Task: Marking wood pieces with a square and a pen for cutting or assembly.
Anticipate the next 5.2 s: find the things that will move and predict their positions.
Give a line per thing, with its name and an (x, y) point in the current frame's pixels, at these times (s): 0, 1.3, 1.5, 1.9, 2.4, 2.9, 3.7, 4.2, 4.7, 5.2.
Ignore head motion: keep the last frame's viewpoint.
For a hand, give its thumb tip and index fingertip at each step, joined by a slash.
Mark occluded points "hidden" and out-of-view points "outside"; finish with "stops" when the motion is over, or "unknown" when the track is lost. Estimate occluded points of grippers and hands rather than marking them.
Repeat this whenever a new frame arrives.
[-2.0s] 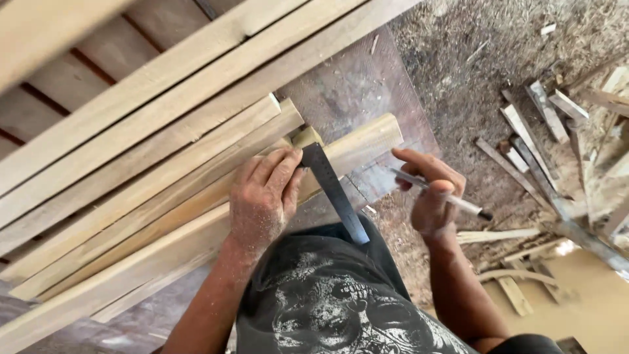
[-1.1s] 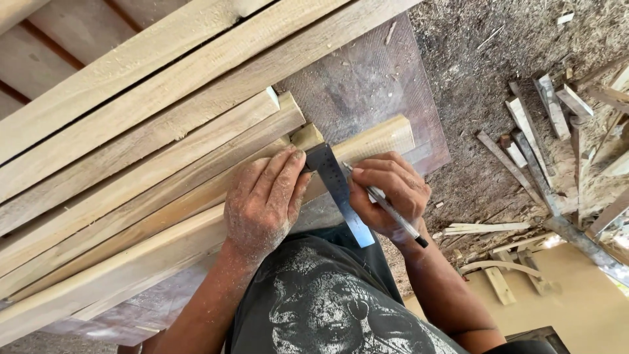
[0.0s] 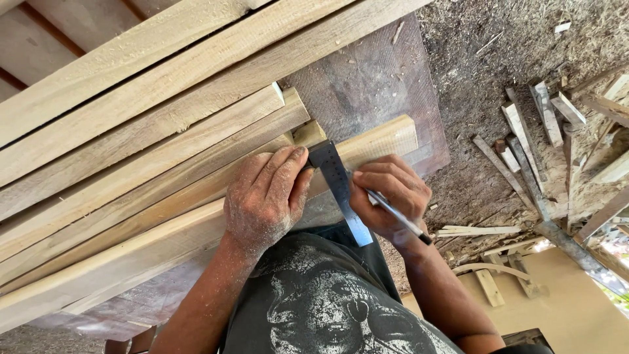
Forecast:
metal try square: (336, 180) (447, 179) (534, 212) (556, 223) (521, 234) (433, 112) (528, 106) (541, 134) (339, 247) (419, 123)
pen with black cap: (391, 209) (473, 213) (549, 243) (551, 256) (528, 249) hidden hidden hidden (360, 248) (430, 147)
long wooden plank: (187, 236) (99, 225) (94, 200) outside outside stops
long wooden plank: (197, 106) (197, 106) (197, 106) (197, 106) (197, 106) (197, 106) (147, 231) (186, 158) (247, 140) (247, 140)
left hand: (309, 168)/(302, 150) (152, 249)/(93, 228) (136, 237)/(81, 221) outside (68, 133)/outside outside outside outside (294, 235)/(344, 217) (404, 91)/(418, 65)
right hand: (352, 178)/(357, 178) (445, 203)/(430, 203) (526, 220)/(509, 208) (536, 232)/(530, 222) (522, 243)/(490, 228) (477, 66)/(468, 66) (550, 91)/(497, 84) (506, 142)/(481, 146) (347, 290)/(331, 244) (426, 157)/(406, 154)

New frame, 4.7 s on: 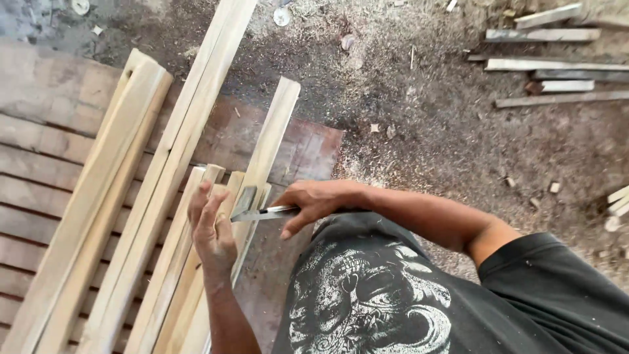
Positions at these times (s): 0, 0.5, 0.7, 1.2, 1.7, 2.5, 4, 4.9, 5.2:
metal try square: (260, 213) (286, 138) (303, 135) (301, 134) (297, 133) (282, 126) (363, 53) (255, 178) (248, 184)
pen with black cap: (280, 208) (319, 139) (370, 130) (373, 110) (347, 111) (307, 115) (394, 78) (292, 170) (296, 149)
long wooden plank: (246, 221) (246, 221) (246, 221) (246, 221) (246, 221) (246, 221) (201, 239) (200, 288) (200, 288)
left hand: (222, 217)/(227, 194) (252, 138)/(249, 127) (267, 131)/(262, 116) (269, 132)/(261, 114) (265, 131)/(256, 116) (265, 130)/(255, 117) (210, 253)/(178, 250) (229, 194)/(207, 180) (230, 196)/(214, 186)
right hand: (284, 232)/(272, 219) (316, 145)/(318, 153) (367, 118)/(358, 133) (362, 103)/(357, 105) (333, 111)/(331, 108) (297, 116)/(292, 115) (370, 68)/(363, 79) (277, 176)/(280, 185) (285, 138)/(285, 153)

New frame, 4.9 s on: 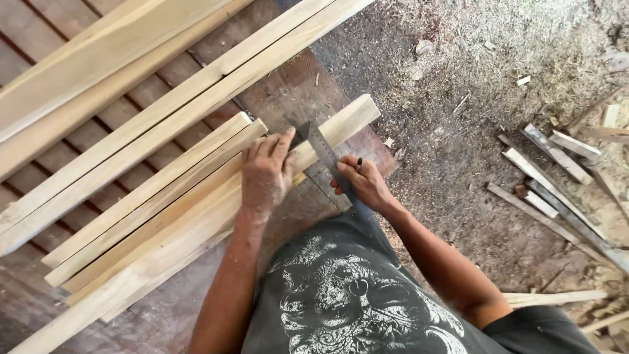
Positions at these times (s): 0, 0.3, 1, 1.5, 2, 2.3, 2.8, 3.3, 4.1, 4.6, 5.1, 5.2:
metal try square: (324, 154) (323, 162) (319, 149) (320, 149) (319, 150) (319, 150) (322, 155) (346, 141) (406, 150) (386, 113) (392, 77) (402, 92)
pen with black cap: (358, 167) (392, 162) (350, 158) (348, 156) (348, 156) (349, 158) (366, 169) (342, 172) hidden hidden (434, 130) (441, 141)
long wooden plank: (192, 236) (192, 236) (192, 236) (192, 236) (192, 236) (192, 236) (192, 236) (192, 236) (67, 260) outside (156, 242) (165, 235)
left hand: (292, 155)/(283, 129) (291, 158)/(284, 138) (290, 152)/(284, 135) (292, 152)/(285, 135) (291, 152)/(285, 135) (291, 153)/(285, 136) (289, 153)/(282, 136) (283, 180)/(283, 163) (66, 255)/(31, 245) outside (107, 284)/(126, 271) (124, 265)/(150, 269)
right hand: (340, 164)/(333, 171) (393, 147)/(370, 152) (334, 150)/(337, 143) (332, 148)/(335, 142) (330, 148)/(333, 141) (335, 150)/(335, 145) (349, 155)/(349, 157) (325, 176)/(311, 161) (384, 156)/(383, 140) (378, 105)/(370, 99) (411, 126)/(409, 122) (419, 136)/(416, 135)

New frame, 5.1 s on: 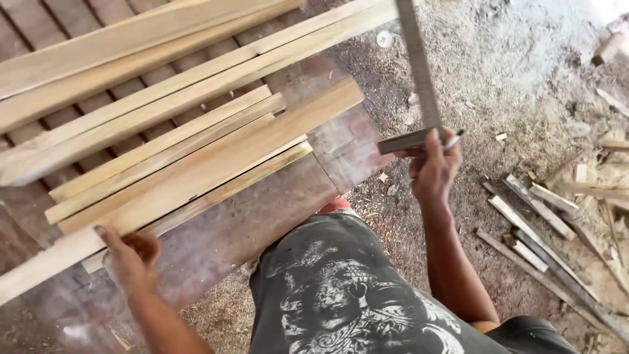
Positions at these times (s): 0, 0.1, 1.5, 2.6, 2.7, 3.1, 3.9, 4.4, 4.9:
metal try square: (425, 88) (430, 103) (352, 156) (341, 154) (341, 153) (341, 154) (341, 156) (337, 146) (395, 174)
pen with black cap: (452, 141) (456, 152) (405, 160) (372, 161) (371, 158) (369, 159) (369, 163) (418, 162) (416, 172)
long wooden plank: (162, 200) (173, 194) (232, 198) stops
left hand: (99, 230)/(120, 224) (124, 215)/(144, 228) (327, 149)/(327, 131) (323, 148)/(319, 134) (323, 148)/(319, 133) (322, 148)/(318, 134) (321, 148)/(317, 133) (308, 139)/(299, 127) (275, 205)/(266, 167)
right hand: (433, 133)/(430, 130) (438, 144)/(434, 143) (411, 157)/(395, 147) (353, 152)/(356, 144) (350, 150)/(354, 142) (348, 151)/(350, 141) (347, 152)/(349, 147) (395, 150)/(386, 151) (390, 173)/(386, 176)

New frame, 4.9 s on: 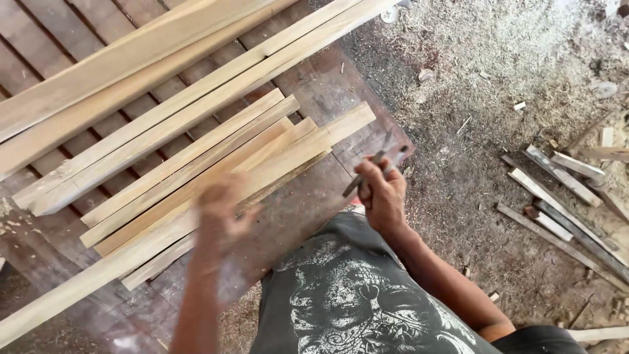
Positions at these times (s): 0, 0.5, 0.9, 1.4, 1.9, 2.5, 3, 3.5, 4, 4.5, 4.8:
metal try square: (374, 165) (444, 152) (425, 115) (352, 100) (351, 94) (351, 90) (356, 89) (352, 81) (347, 82) (344, 77) (344, 142)
pen with black cap: (395, 159) (462, 160) (440, 146) (374, 139) (372, 137) (373, 133) (400, 137) (394, 120) (388, 120) (375, 120) (397, 158)
long wooden plank: (177, 226) (164, 194) (203, 193) (193, 172) (193, 172) (193, 172) (193, 172) (193, 172) (193, 172) (193, 172) (194, 181)
left hand: (259, 214)/(242, 178) (144, 232)/(117, 214) (197, 228)/(173, 214) (344, 157)/(356, 126) (353, 146)/(363, 124) (353, 145)/(361, 122) (351, 143)/(363, 120) (347, 144)/(357, 118) (343, 146)/(353, 120) (338, 148)/(345, 119) (237, 199)/(212, 169)
right hand: (368, 165)/(365, 168) (435, 156)/(428, 154) (408, 161)/(413, 149) (354, 146)/(352, 146) (356, 138)/(348, 142) (358, 134)/(348, 136) (391, 137)/(376, 144) (381, 116)/(380, 107) (376, 115)/(373, 110) (361, 125)/(352, 136) (384, 158)/(376, 164)

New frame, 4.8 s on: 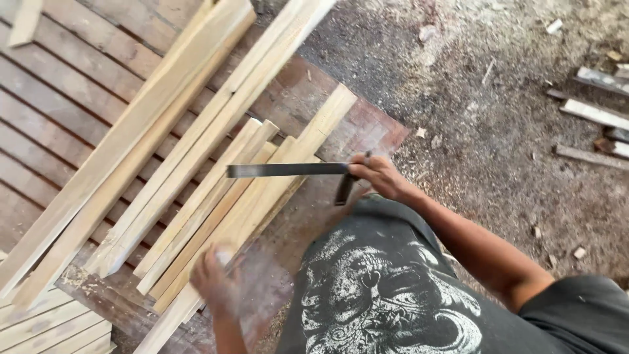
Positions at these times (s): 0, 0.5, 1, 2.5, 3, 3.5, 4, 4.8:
metal try square: (310, 169) (406, 53) (423, 63) (404, 59) (401, 34) (333, 101) (318, 91) (322, 86)
pen with black cap: (368, 158) (456, 92) (467, 101) (454, 83) (442, 67) (399, 94) (366, 115) (366, 114)
long wooden plank: (231, 241) (166, 191) (154, 130) stops
long wooden plank with a knot: (204, 116) (204, 116) (204, 116) (169, 214) (218, 253) (226, 221) (257, 195) (257, 195)
left hand: (248, 256)/(215, 241) (163, 240)/(130, 252) (165, 190)/(127, 179) (159, 216)/(153, 237) (208, 277)/(191, 284) (250, 223)/(213, 217) (341, 150)/(340, 118) (339, 141)/(340, 114)
right hand: (353, 166)/(351, 172) (433, 88)/(420, 96) (446, 100)/(433, 108) (428, 88)/(412, 97) (421, 71)/(412, 80) (361, 134)/(358, 136) (345, 128)/(344, 128) (347, 121)/(343, 126)

